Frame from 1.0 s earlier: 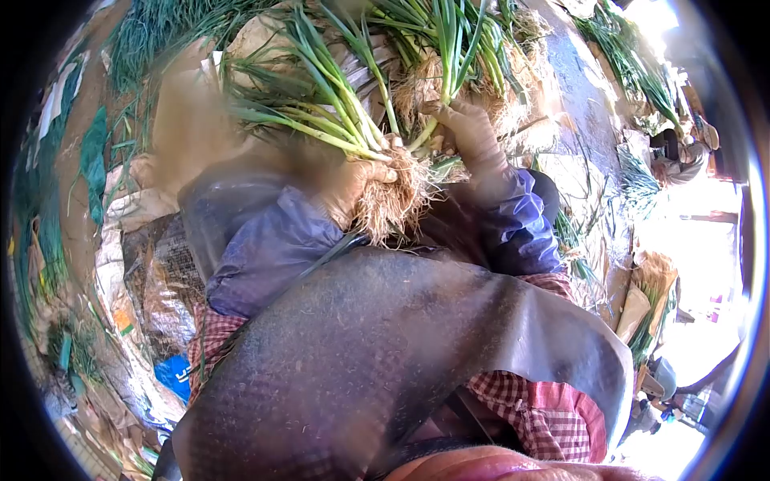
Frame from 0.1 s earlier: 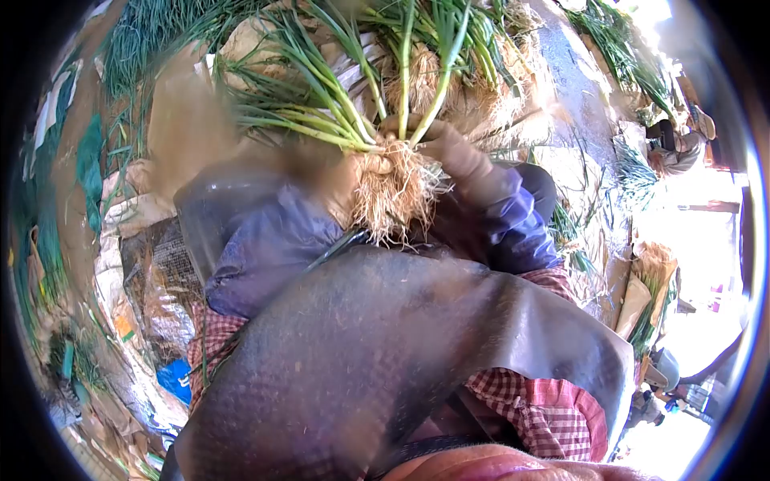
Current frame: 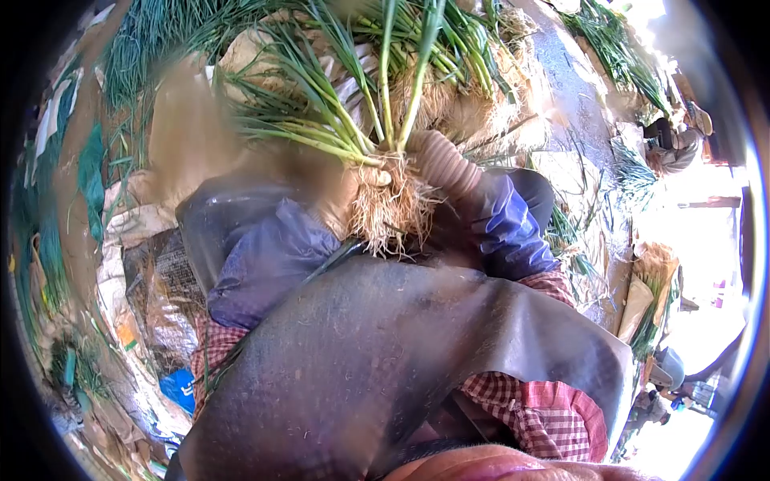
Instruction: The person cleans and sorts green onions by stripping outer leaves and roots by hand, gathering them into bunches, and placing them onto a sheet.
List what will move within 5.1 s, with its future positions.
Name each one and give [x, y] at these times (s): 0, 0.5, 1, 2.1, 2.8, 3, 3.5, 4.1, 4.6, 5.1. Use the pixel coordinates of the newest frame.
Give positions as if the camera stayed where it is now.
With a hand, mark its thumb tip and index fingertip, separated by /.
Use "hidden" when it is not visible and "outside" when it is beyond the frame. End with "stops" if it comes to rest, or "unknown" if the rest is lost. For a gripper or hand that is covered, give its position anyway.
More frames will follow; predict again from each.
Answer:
bunch of green onions: [365, 138] [335, 128] [354, 125] [345, 124] [343, 125] [351, 132] [353, 137] [340, 125] [347, 127] [356, 128]
single green onion: hidden [471, 52] [456, 68] [417, 76] hidden hidden hidden hidden hidden hidden
long green onion leaf: hidden hidden hidden hidden hidden hidden hidden [487, 97] [482, 124] [482, 124]
left hand: [382, 176]/[391, 160] [340, 152]/[379, 138] [377, 149]/[396, 133] [370, 161]/[381, 142] [361, 151]/[369, 134] [371, 162]/[380, 147] [374, 164]/[386, 148] [358, 159]/[370, 136] [362, 168]/[381, 143] [375, 170]/[388, 149]
right hand: [396, 166]/[381, 147] [480, 93]/[486, 82] [471, 104]/[463, 108] [414, 121]/[412, 118] [410, 210]/[411, 204] [397, 96]/[386, 101] [387, 65]/[378, 75] [509, 148]/[500, 145] [396, 122]/[372, 138] [394, 136]/[414, 146]

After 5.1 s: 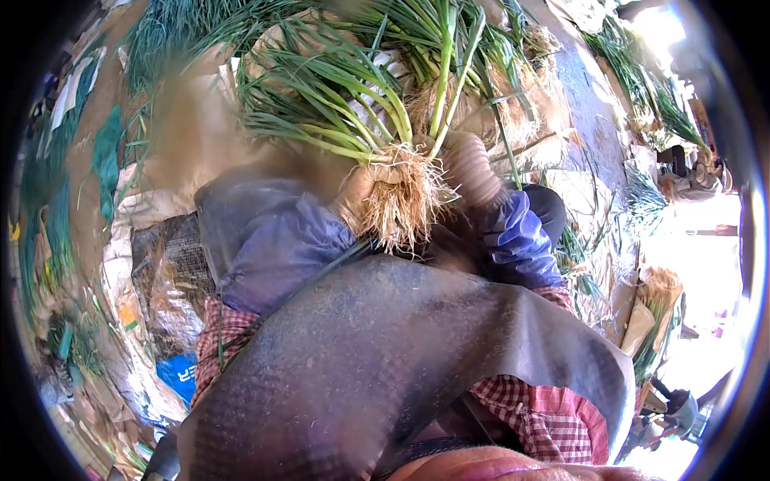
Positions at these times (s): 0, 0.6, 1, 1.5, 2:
bunch of green onions: [383, 132] [378, 137] [379, 139] [411, 119] [421, 135]
left hand: [398, 174]/[412, 156] [393, 177]/[409, 159] [413, 173]/[424, 157] [437, 182]/[449, 155] [381, 117]/[408, 129]
right hand: [419, 143]/[436, 154] [453, 131]/[442, 121] [414, 158]/[441, 126] [470, 145]/[453, 125] [488, 187]/[469, 144]

